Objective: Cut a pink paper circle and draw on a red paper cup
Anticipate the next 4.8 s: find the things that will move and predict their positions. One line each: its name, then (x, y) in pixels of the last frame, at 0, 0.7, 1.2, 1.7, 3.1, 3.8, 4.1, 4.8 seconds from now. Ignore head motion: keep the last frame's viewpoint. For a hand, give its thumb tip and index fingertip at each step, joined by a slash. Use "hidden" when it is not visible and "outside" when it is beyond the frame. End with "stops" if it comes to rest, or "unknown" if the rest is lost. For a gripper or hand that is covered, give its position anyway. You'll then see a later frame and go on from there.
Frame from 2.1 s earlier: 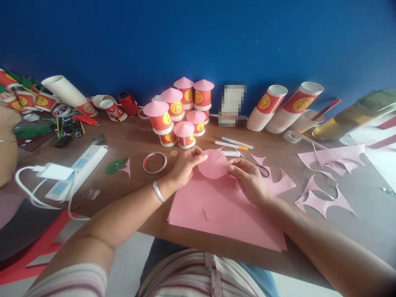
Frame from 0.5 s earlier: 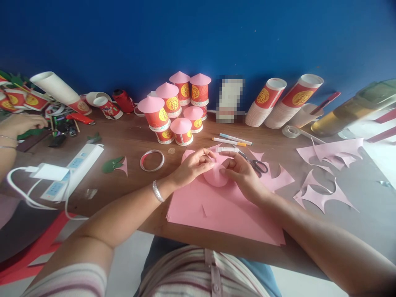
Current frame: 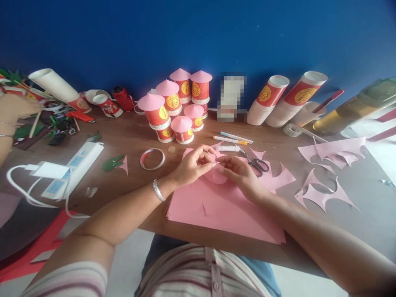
pink paper circle cone: (217, 173) (220, 163) (215, 169) (213, 160) (217, 170) (218, 176) (215, 177) (213, 181)
left hand: (218, 164)/(215, 157) (215, 162)/(215, 163) (214, 160)/(213, 163) (208, 154)/(204, 157) (215, 164)/(211, 168) (222, 178)/(201, 172) (222, 172)/(205, 172) (218, 168)/(212, 174)
right hand: (217, 168)/(216, 162) (228, 159)/(228, 165) (220, 171)/(219, 175) (224, 163)/(229, 167) (224, 165)/(224, 156) (220, 169)/(221, 158) (219, 170)/(219, 159) (217, 175)/(215, 159)

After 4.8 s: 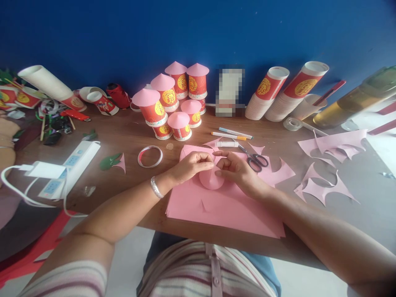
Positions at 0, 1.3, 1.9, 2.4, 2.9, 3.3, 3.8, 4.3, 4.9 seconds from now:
pink paper circle cone: (212, 177) (212, 174) (213, 175) (213, 176) (212, 177) (213, 174) (215, 173) (214, 173) (218, 161)
right hand: (215, 171)/(213, 155) (213, 170)/(226, 178) (211, 181)/(226, 179) (211, 182)/(221, 182) unknown

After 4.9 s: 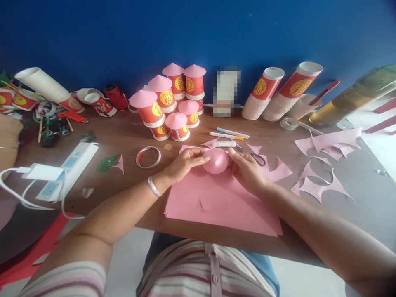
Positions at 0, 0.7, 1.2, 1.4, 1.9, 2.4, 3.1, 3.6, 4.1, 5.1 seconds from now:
left hand: (211, 157)/(209, 163) (212, 159)/(205, 166) (207, 149)/(209, 159) (209, 153)/(209, 161) (211, 157)/(217, 157) (211, 160)/(216, 158) (212, 158)/(217, 160) (210, 159)/(216, 158) (208, 152)/(213, 159) (208, 150)/(214, 155)
right hand: (229, 148)/(227, 167) (220, 163)/(219, 170) (222, 157)/(222, 169) (222, 159)/(223, 168) (221, 160)/(224, 168) (220, 162)/(219, 167) (218, 163)/(217, 168) (224, 156)/(224, 166) (225, 154)/(224, 166) (226, 152)/(222, 162)

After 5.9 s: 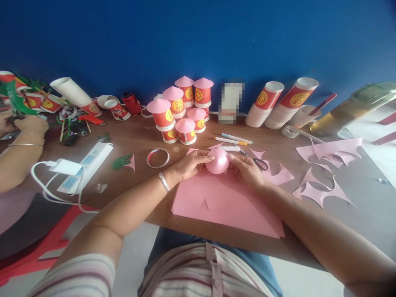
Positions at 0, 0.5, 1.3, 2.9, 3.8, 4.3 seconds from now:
pink paper circle cone: (217, 161) (181, 158) (167, 156) stops
right hand: (229, 154)/(225, 167) (221, 163)/(218, 164) (218, 169)/(216, 169) (230, 148)/(232, 162) (221, 159)/(228, 166) (220, 161)/(227, 169)

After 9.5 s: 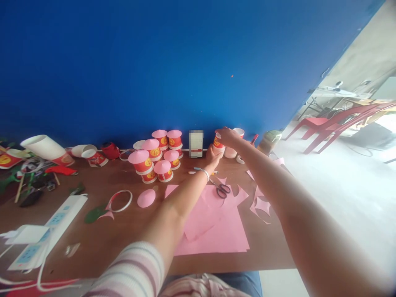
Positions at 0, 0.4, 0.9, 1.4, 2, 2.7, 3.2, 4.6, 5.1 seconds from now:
red paper cup: (218, 140) (219, 141) (223, 134) (196, 196) stops
pink paper sheet: (205, 212) (205, 212) (205, 212) (205, 212) (192, 217) (195, 216) (193, 212) (201, 220) (201, 220)
left hand: (222, 153)/(212, 143) (221, 152)/(214, 143) (209, 159)/(209, 152) (183, 190)/(183, 187) (169, 201)/(171, 203) (170, 200)/(172, 206) (175, 191)/(178, 193) (188, 187)/(193, 178) (196, 178)/(198, 176)
right hand: (218, 138)/(215, 133) (218, 138)/(216, 135) (220, 133)/(220, 120) (197, 200)/(192, 184) (209, 229)/(208, 237) (205, 234)/(202, 240) (202, 222)/(200, 228) (209, 172)/(208, 177) (203, 177)/(201, 177)

